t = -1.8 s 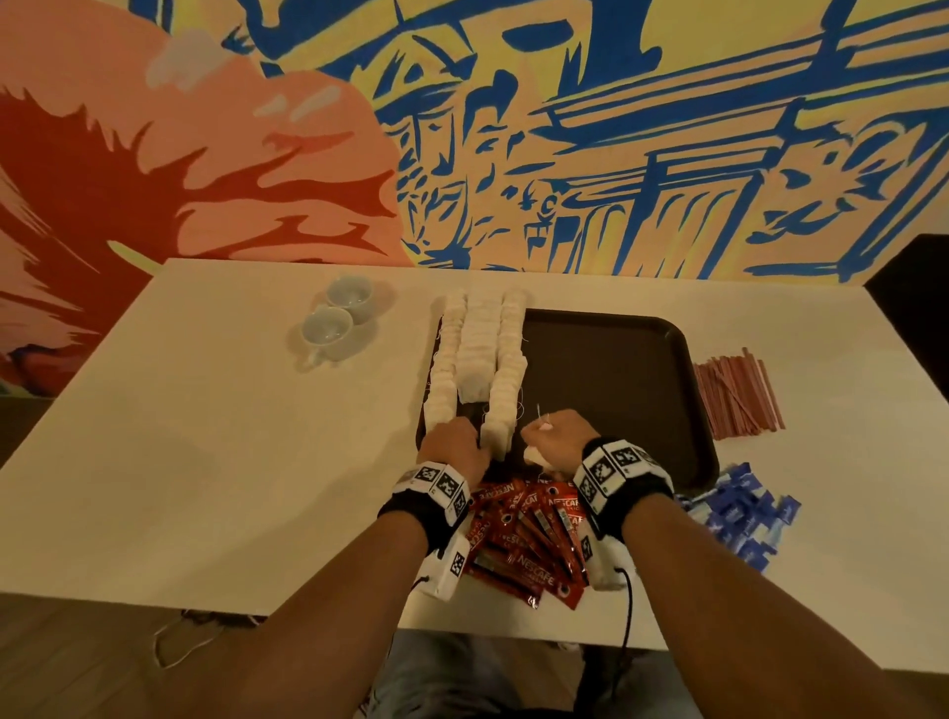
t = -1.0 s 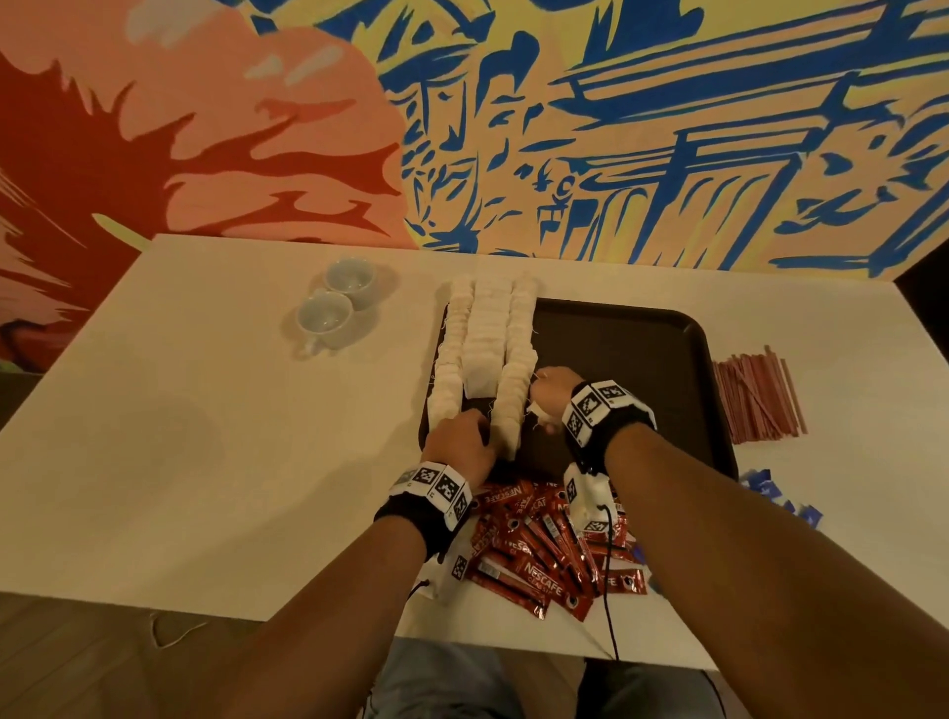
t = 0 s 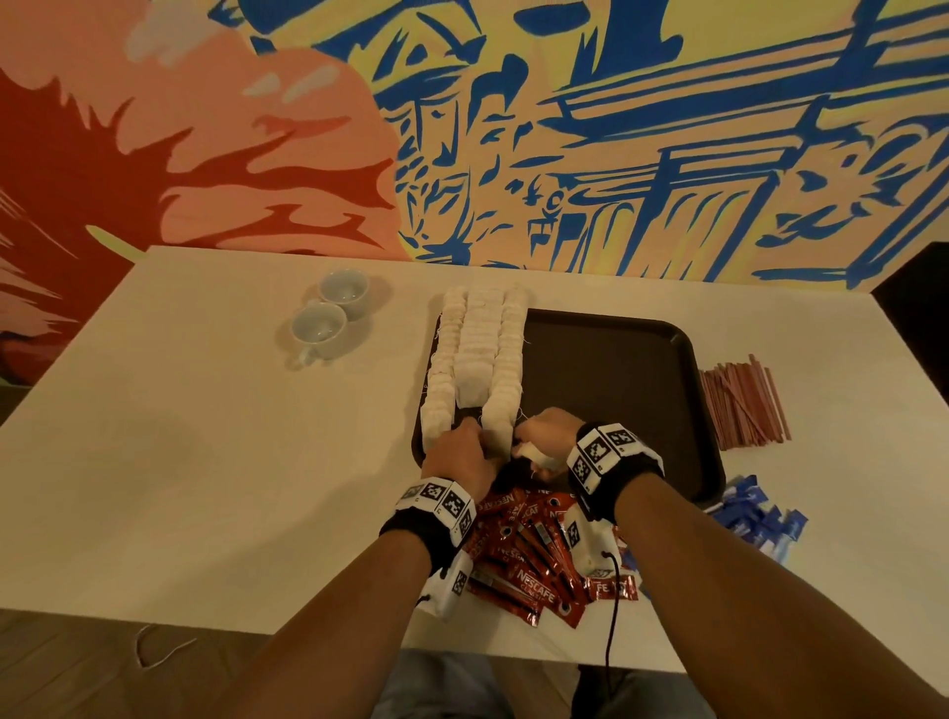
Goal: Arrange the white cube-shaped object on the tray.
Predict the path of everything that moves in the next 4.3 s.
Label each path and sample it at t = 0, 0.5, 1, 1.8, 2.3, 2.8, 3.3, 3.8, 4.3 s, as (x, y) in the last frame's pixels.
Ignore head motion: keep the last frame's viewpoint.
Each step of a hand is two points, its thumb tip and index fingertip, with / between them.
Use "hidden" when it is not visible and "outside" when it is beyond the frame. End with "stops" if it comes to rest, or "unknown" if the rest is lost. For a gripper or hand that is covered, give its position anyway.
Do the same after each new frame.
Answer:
bunch of white tea bags: (534, 455) (537, 455) (549, 414) (578, 455) (599, 454) (601, 456) (659, 445) (654, 456) (641, 459)
white tea bag: hidden hidden hidden hidden hidden (538, 435) (474, 377) (474, 392) (474, 392)
white tea bag: hidden hidden hidden hidden hidden hidden (642, 423) (641, 438) (628, 440)
left hand: (504, 454)/(484, 441) (505, 451)/(481, 415) (511, 424)/(496, 394) (560, 447)/(567, 447) (558, 443)/(551, 435) (550, 458)/(537, 442) (473, 377)/(464, 376) (497, 448)/(491, 442) (514, 465)/(478, 451)
right hand: (523, 437)/(525, 443) (528, 430)/(527, 429) (540, 379)/(529, 384) (559, 438)/(532, 429) (580, 463)/(565, 437) (586, 456)/(570, 441) (635, 440)/(638, 429) (630, 452)/(635, 443) (620, 456)/(623, 446)

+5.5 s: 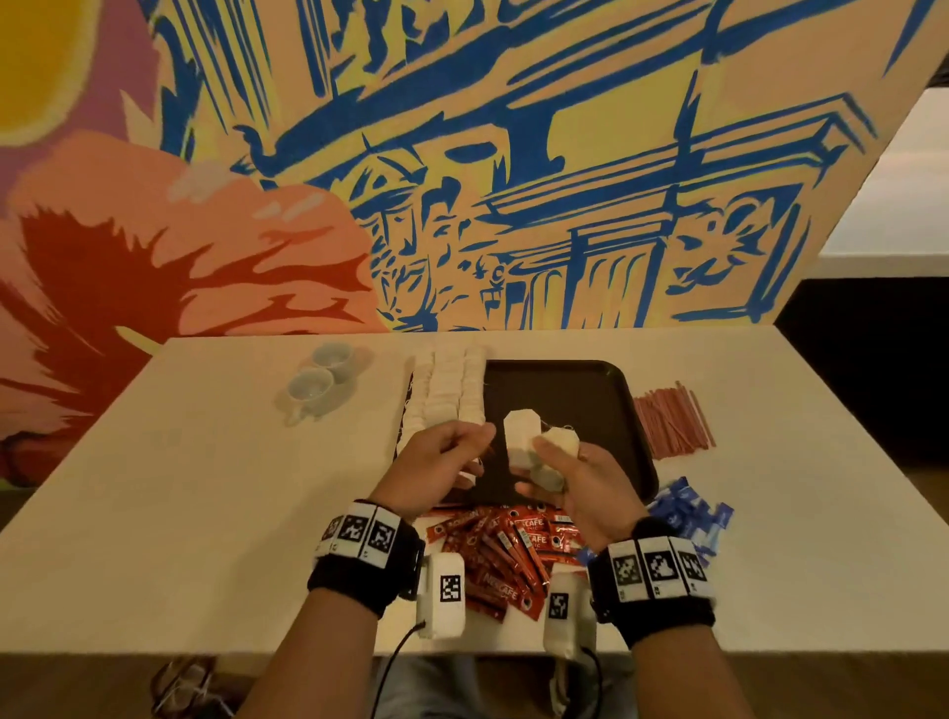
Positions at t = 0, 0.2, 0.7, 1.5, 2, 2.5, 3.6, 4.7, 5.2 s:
bunch of white tea bags: (552, 452) (545, 453) (534, 480) (525, 471) (510, 457) (496, 443) (522, 527) (515, 533) (532, 494)
white tea bag: (520, 434) (506, 435) (485, 474) (445, 445) (441, 427) (441, 427) (441, 427) (441, 427) hidden
white tea bag: hidden hidden hidden hidden hidden hidden hidden (470, 521) (424, 431)
left hand: (488, 424)/(493, 437) (495, 430)/(496, 425) (479, 448)/(481, 470) (448, 435)/(448, 436) (462, 464)/(449, 451) (462, 455)/(453, 444) (526, 535)/(516, 523) (469, 529)/(467, 506) (419, 438)/(416, 434)
right hand: (538, 438)/(522, 441) (528, 435)/(509, 445) (497, 462)/(484, 462) (506, 453)/(489, 454) (494, 452)/(492, 451) (470, 427)/(487, 428) (522, 454)/(479, 500) (482, 534)/(491, 540) (515, 465)/(512, 466)

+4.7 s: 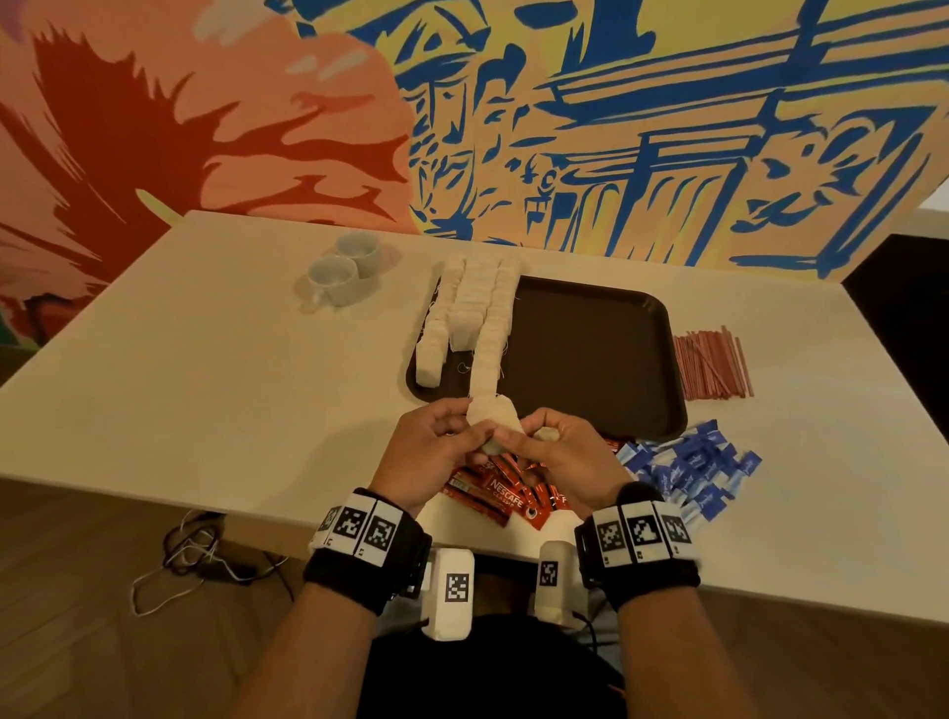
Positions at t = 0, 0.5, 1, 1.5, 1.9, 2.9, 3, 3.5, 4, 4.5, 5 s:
bunch of white tea bags: (537, 436) (558, 403) (561, 395) (564, 377) (574, 371) (557, 381) (558, 373) (534, 381) (511, 386) (487, 388) (455, 330)
white tea bag: (491, 415) (451, 321) (464, 334) (462, 334) (462, 334) (462, 334) (462, 334) (462, 334) (462, 334) (462, 334) hidden
white tea bag: hidden (536, 364) (545, 363) (537, 349) (531, 335) (442, 372) (428, 366) (439, 375) (500, 378) (485, 383) (455, 330)
left hand: (488, 426)/(487, 404) (445, 330)/(441, 326) (466, 331)/(461, 320) (471, 306)/(468, 296) (496, 304)/(504, 308) (433, 354)/(437, 351) (416, 352)/(419, 350) (417, 362)/(425, 361) (494, 370)/(500, 365) (480, 376)/(481, 362) (453, 320)/(452, 316)
right hand: (502, 430)/(509, 440) (545, 371)/(540, 373) (552, 370)/(549, 370) (547, 355)/(541, 357) (545, 346)/(536, 344) (553, 382)/(552, 366) (561, 370)/(564, 364) (542, 381)/(535, 372) (510, 388)/(513, 376) (498, 387)/(500, 382) (501, 491)/(538, 423)

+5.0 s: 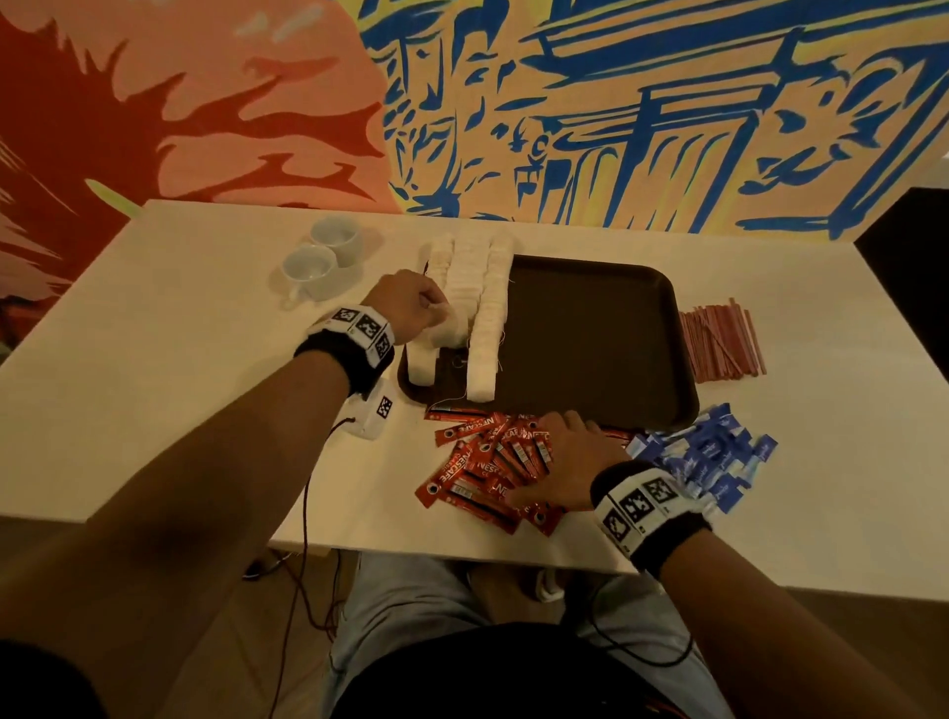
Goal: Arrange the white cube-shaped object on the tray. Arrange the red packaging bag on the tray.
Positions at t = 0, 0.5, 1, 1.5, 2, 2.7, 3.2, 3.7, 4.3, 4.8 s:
bunch of white tea bags: (446, 325) (454, 345) (454, 345) (454, 345) (454, 345) (454, 345) (454, 345) (454, 345) hidden hidden
white tea bag: (446, 325) (454, 345) (454, 345) (454, 345) (454, 345) (454, 345) (454, 345) (454, 345) hidden hidden
bunch of red Nescafe sachets: hidden hidden hidden hidden (550, 437) (512, 400) (539, 351) (569, 324) (544, 292) (572, 257)
red Nescafe sachet: hidden hidden hidden hidden hidden hidden (454, 424) (439, 412) (488, 297) (524, 335)
red Nescafe sachet: hidden hidden (480, 510) (498, 518) (512, 509) stops
left hand: (444, 314)/(442, 309) (463, 316)/(461, 305) (490, 458)/(462, 418) (476, 437)/(472, 425) (441, 424)/(446, 420) (452, 440)/(442, 407) (458, 437)/(444, 420) (426, 418)/(417, 423) (479, 312)/(484, 308) (539, 311)/(537, 321)
right hand: (507, 499)/(541, 420) (510, 507)/(535, 418) (513, 514)/(533, 430) (518, 483)/(525, 431) (532, 470)/(522, 431) (513, 417)/(511, 386) (531, 362)/(532, 339) (551, 331)/(555, 318) (525, 274)/(516, 266) (545, 240)/(533, 246)

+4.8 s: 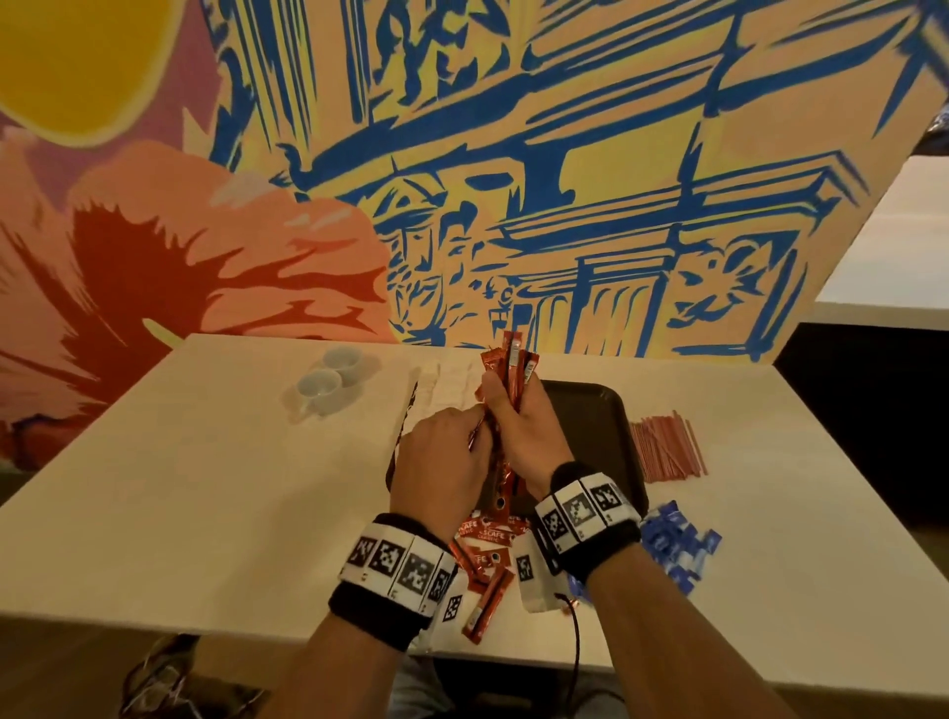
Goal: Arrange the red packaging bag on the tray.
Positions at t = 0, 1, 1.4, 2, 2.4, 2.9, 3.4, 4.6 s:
bunch of red Nescafe sachets: (510, 378) (542, 362) (550, 383) (555, 401) (588, 406) (592, 384) (596, 312) (586, 234)
red Nescafe sachet: (474, 431) (490, 352) (505, 399) (504, 430) (510, 485) (505, 488) (503, 480) (503, 480)
red Nescafe sachet: hidden hidden hidden hidden hidden hidden (590, 293) (536, 208)
left hand: (487, 415)/(489, 423) (495, 366)/(487, 357) (488, 399)/(493, 399) (501, 436)/(506, 430) (497, 480)/(500, 483) (489, 477)/(501, 473) (572, 321)/(568, 322) (512, 242)/(507, 241)
right hand: (489, 367)/(485, 371) (510, 362)/(511, 373) (522, 401)/(528, 399) (526, 414)/(537, 423) (556, 411)/(565, 421) (561, 386)/(568, 403) (577, 291)/(557, 326) (559, 227)/(564, 248)

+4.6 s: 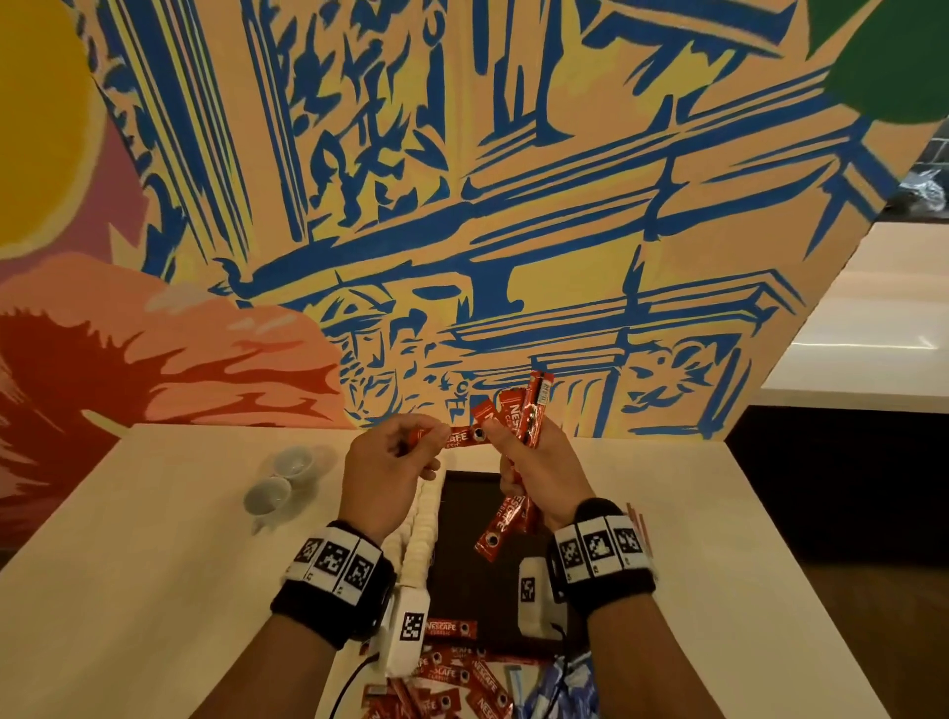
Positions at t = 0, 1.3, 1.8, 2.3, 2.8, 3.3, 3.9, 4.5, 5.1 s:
bunch of red Nescafe sachets: (517, 421) (542, 468) (542, 467) (526, 412) (524, 382) (518, 367) (528, 412) (534, 455) (514, 442)
red Nescafe sachet: (457, 436) (455, 606) (461, 606) (451, 608) stops
red Nescafe sachet: hidden (506, 468) (510, 467) (493, 425) (460, 395) (452, 392) (427, 509) (460, 590) (454, 590)
red Nescafe sachet: hidden hidden hidden hidden (508, 380) (502, 368) (513, 411) (522, 454) (501, 443)
left hand: (443, 429)/(439, 425) (449, 597)/(452, 592) (444, 593)/(454, 577) (484, 421)/(489, 414) (440, 389)/(439, 384) (459, 407)/(467, 371) (425, 514)/(431, 505) (443, 583)/(451, 579) (472, 454)/(474, 443)
right hand: (489, 419)/(497, 429) (513, 468)/(522, 474) (516, 468)/(524, 478) (497, 405)/(496, 437) (490, 392)/(493, 414) (484, 381)/(498, 399) (497, 420)/(513, 436) (509, 463)/(528, 480) (486, 453)/(499, 464)

